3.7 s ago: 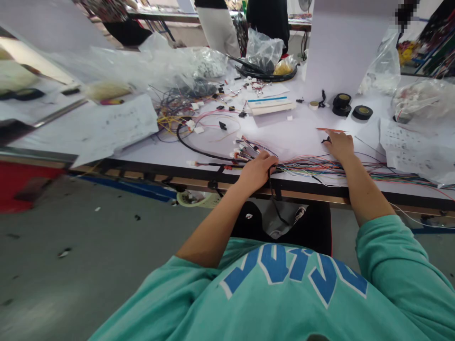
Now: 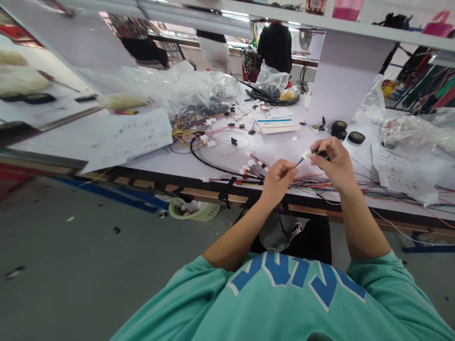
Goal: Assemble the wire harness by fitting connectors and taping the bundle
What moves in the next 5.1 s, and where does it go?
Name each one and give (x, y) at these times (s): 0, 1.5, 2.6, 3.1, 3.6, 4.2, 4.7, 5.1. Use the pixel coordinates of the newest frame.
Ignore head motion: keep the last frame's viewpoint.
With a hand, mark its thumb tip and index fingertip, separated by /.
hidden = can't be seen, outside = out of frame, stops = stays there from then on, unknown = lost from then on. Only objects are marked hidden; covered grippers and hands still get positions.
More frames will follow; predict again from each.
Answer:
black tape roll: (323, 154) (307, 171) (288, 151) (296, 156) (285, 158) (293, 158) (292, 183) (284, 172)
left hand: (300, 169)/(293, 169) (298, 165)/(294, 166) (303, 169)/(297, 167) (299, 171)/(290, 171) (298, 166)/(294, 163) (301, 170)/(294, 167) (303, 201)/(300, 177) (286, 155)/(280, 161)
right hand: (311, 157)/(323, 153) (300, 167)/(295, 153) (299, 164)/(298, 160) (297, 166)/(298, 165) (299, 160)/(303, 163) (300, 164)/(304, 164) (300, 161)/(303, 166) (282, 160)/(285, 148)

